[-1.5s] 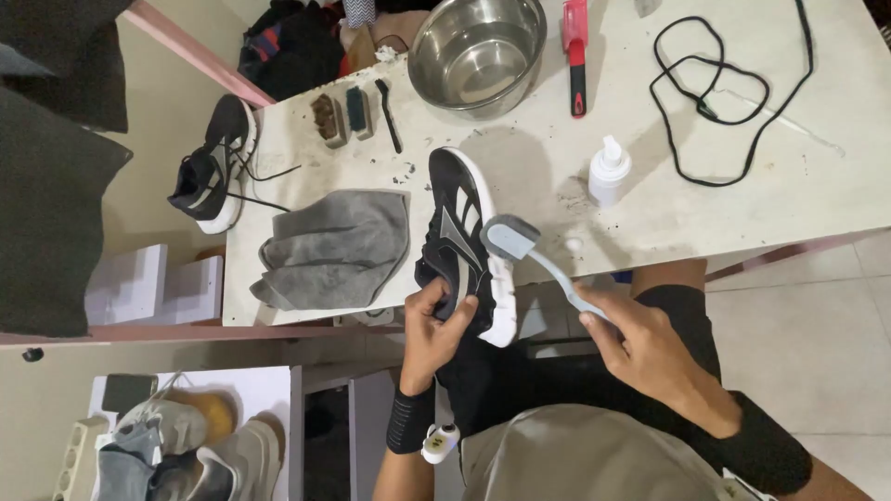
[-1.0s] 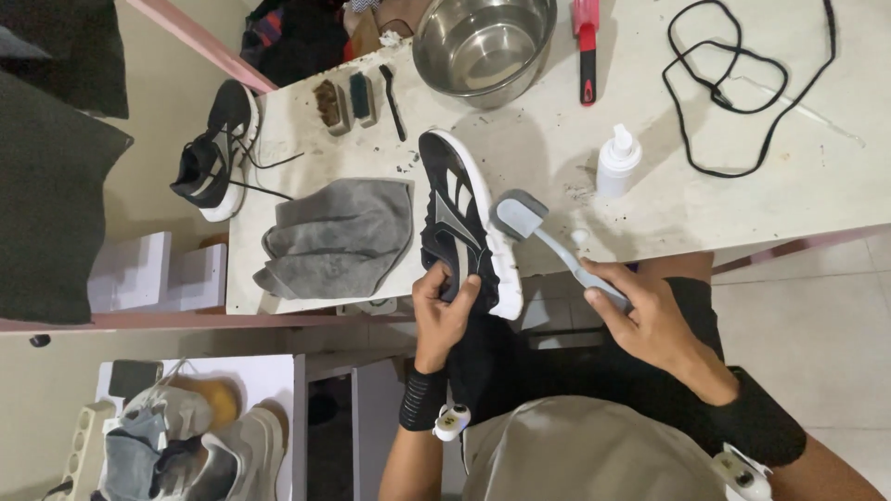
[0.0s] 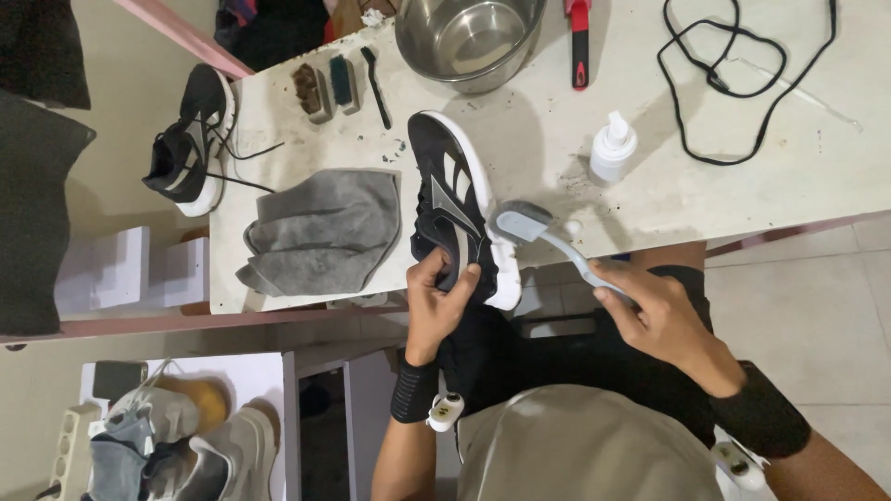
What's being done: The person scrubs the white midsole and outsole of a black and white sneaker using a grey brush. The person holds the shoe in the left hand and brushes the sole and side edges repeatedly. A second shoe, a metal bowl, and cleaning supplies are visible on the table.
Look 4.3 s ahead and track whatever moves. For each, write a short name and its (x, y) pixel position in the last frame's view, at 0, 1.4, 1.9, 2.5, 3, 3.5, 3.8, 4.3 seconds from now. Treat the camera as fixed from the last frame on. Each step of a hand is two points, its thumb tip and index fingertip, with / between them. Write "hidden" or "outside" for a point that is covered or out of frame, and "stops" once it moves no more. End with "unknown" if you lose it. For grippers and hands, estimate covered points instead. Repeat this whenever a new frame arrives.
black and white sneaker: (458, 205) (467, 177) (466, 177) (467, 179) stops
grey long-handled brush: (560, 244) (588, 242) (588, 266) (588, 273) (584, 272) (573, 244) (578, 250) (589, 260)
left hand: (475, 262)/(454, 287) (494, 217)/(492, 238) (497, 217)/(495, 238) (497, 220)/(493, 240) (500, 216)/(496, 238) (488, 227)/(484, 247) (493, 230)/(465, 259) (492, 231)/(461, 257)
right hand: (600, 291)/(587, 267) (611, 290)/(607, 270) (616, 314)/(614, 297) (612, 322)/(611, 306) (623, 326)/(611, 304) (612, 293)/(589, 263) (627, 313)/(617, 279) (651, 315)/(636, 288)

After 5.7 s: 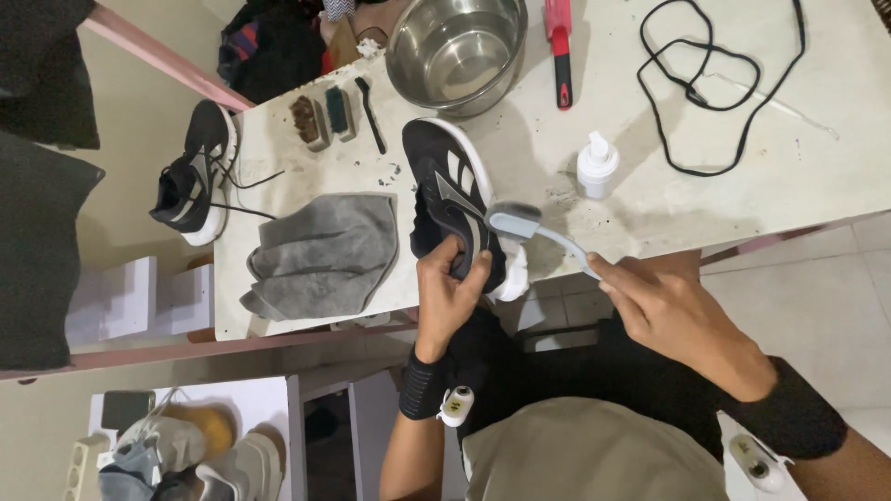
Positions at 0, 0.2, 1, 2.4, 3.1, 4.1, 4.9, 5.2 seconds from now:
grey long-handled brush: (555, 237) (562, 235) (576, 234) (579, 265) (585, 271) (579, 273) (570, 233) (570, 232)
left hand: (483, 251)/(455, 275) (482, 250)/(452, 273) (479, 251)/(449, 275) (476, 252)/(471, 263) (486, 247)/(478, 265) (496, 236)/(493, 249) stops
right hand: (613, 291)/(588, 259) (617, 285)/(597, 256) (631, 287)/(611, 252) (621, 320)/(612, 285) (621, 324)/(614, 303) (617, 323)/(608, 306) (602, 277)/(595, 256) (599, 272)/(591, 251)

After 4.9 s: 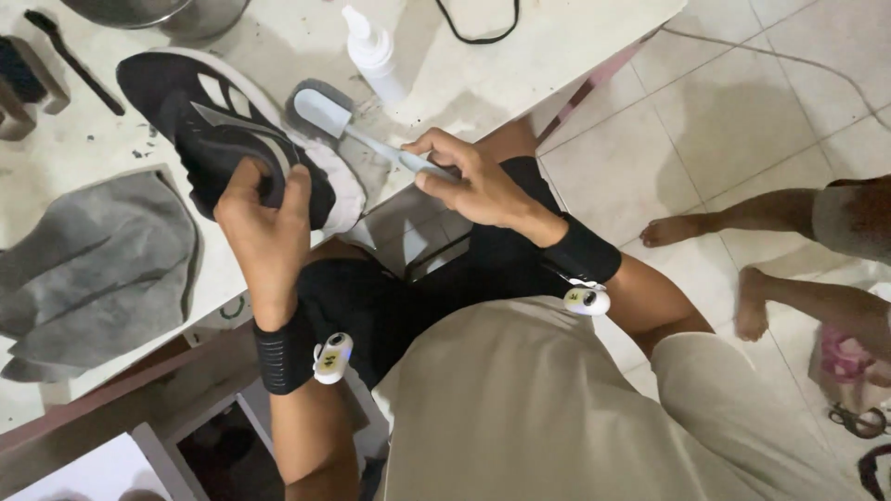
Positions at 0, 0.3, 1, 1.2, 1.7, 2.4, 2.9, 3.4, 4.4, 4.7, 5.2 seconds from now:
black and white sneaker: (244, 136) (244, 134) (243, 138) (242, 136) (235, 141) (218, 175) (208, 169) (215, 160) (225, 156) (216, 157) (208, 167)
grey long-handled brush: (370, 141) (372, 140) (377, 142) (364, 135) (353, 140) (332, 149) (324, 142) (345, 157) (406, 153) (349, 152) (346, 192)
left hand: (289, 172)/(289, 184) (289, 167)/(291, 184) (294, 172)/(296, 187) (295, 173)/(296, 188) (291, 172)/(293, 182) (277, 221)/(273, 239) (275, 204)/(260, 211) (279, 201)/(270, 203) (286, 202)/(274, 203) (276, 202)/(269, 205) (262, 214)/(255, 218)
right hand: (421, 179)/(406, 158) (419, 174)/(403, 155) (428, 187)/(413, 167) (411, 174)/(396, 154) (406, 169)/(390, 153) (387, 190)/(366, 170) (381, 174)/(356, 156) (421, 193)/(390, 169) (474, 185)/(453, 164) (406, 185)/(380, 167) (429, 214)/(394, 193)

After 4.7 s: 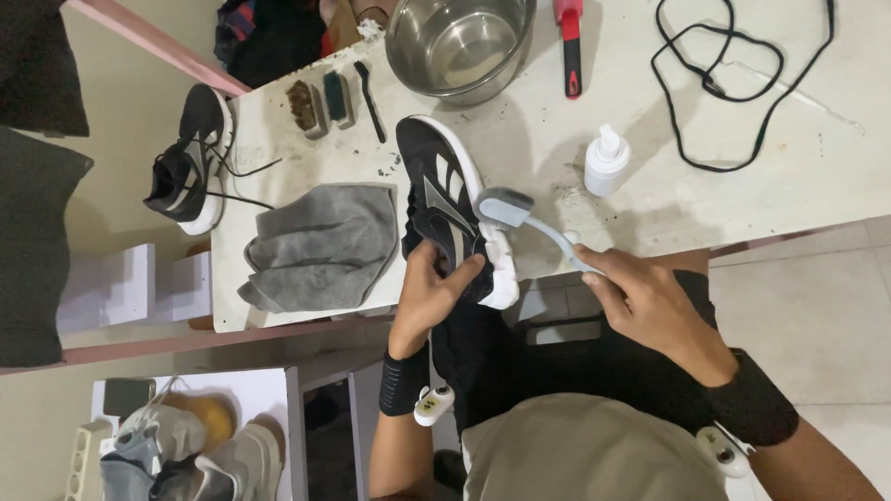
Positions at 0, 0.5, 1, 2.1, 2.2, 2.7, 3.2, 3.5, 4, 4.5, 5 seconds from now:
black and white sneaker: (451, 207) (441, 211) (444, 212) (450, 210) (450, 212) (452, 215) (448, 217) (448, 215) (458, 245) (463, 238) (466, 238)
grey long-handled brush: (547, 231) (534, 264) (539, 279) (567, 289) (567, 288) (538, 232) (524, 216) (502, 178) (520, 195) (538, 193) (538, 197)
left hand: (478, 255)/(472, 255) (463, 259)/(455, 259) (467, 257)/(463, 252) (487, 244)/(483, 242) (487, 243)/(484, 240) (481, 248)/(478, 242) (480, 251)/(476, 242) (475, 250)/(475, 242) (473, 294)/(473, 289) stops
right hand: (587, 275)/(570, 253) (599, 309)/(581, 284) (605, 317)/(583, 300) (616, 333)/(599, 321) (611, 334)/(597, 320) (563, 281)/(561, 256) (553, 276)/(547, 247) (529, 229)/(519, 204) (554, 249)/(543, 222) (566, 241)/(559, 220) (563, 245)/(560, 225)

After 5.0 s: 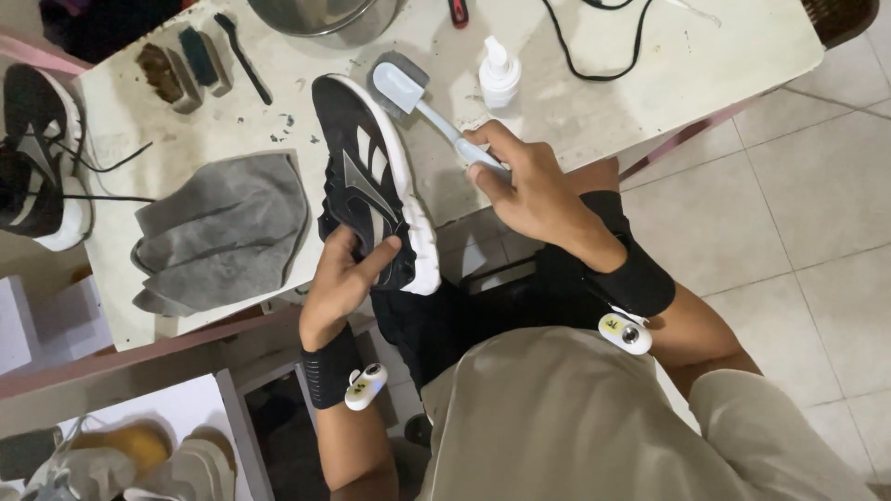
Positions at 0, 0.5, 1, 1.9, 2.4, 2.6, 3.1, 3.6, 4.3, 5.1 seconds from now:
black and white sneaker: (373, 182) (366, 191) (361, 192) (365, 208) (355, 210) (355, 209) (356, 207) (360, 190) (354, 197) (343, 180)
grey long-handled brush: (437, 121) (440, 138) (409, 108) (408, 107) (421, 112) (408, 102) (425, 130) (431, 171) (465, 219) (451, 190)
left hand: (391, 239)/(394, 237) (393, 241)/(395, 239) (392, 244)/(392, 242) (376, 273)/(382, 264) (373, 272)/(376, 272) (376, 270)/(377, 268) (372, 271)/(378, 263) (376, 237)/(382, 228) (369, 247)/(369, 222) (359, 216)/(359, 190)
right hand: (472, 169)/(465, 148) (482, 189)/(472, 165) (450, 158)/(437, 132) (461, 152)/(445, 135) (473, 156)/(455, 140) (456, 150)/(439, 128) (470, 178)/(456, 160) (476, 216)/(462, 193) (505, 250)/(490, 231) (497, 230)/(482, 209)

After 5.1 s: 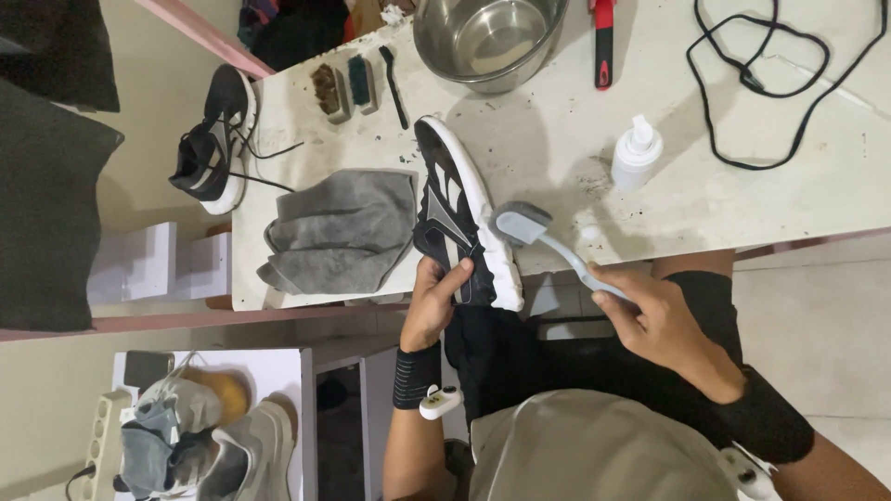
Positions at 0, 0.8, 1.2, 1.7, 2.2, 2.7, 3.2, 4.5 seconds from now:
grey long-handled brush: (560, 248) (538, 226) (564, 239) (566, 247) (548, 233) (535, 225) (555, 251) (569, 272)
left hand: (468, 254)/(472, 229) (470, 253)/(474, 227) (471, 254)/(477, 229) (473, 253)/(477, 226) (474, 253)/(479, 228) (472, 253)/(479, 230) (474, 256)/(481, 234) (485, 248)/(491, 231)
right hand: (597, 297)/(587, 273) (575, 265)/(562, 248) (606, 283)/(595, 263) (607, 293)/(599, 271) (587, 273)/(575, 256) (575, 265)/(562, 246) (587, 292)/(578, 273) (607, 311)/(594, 297)

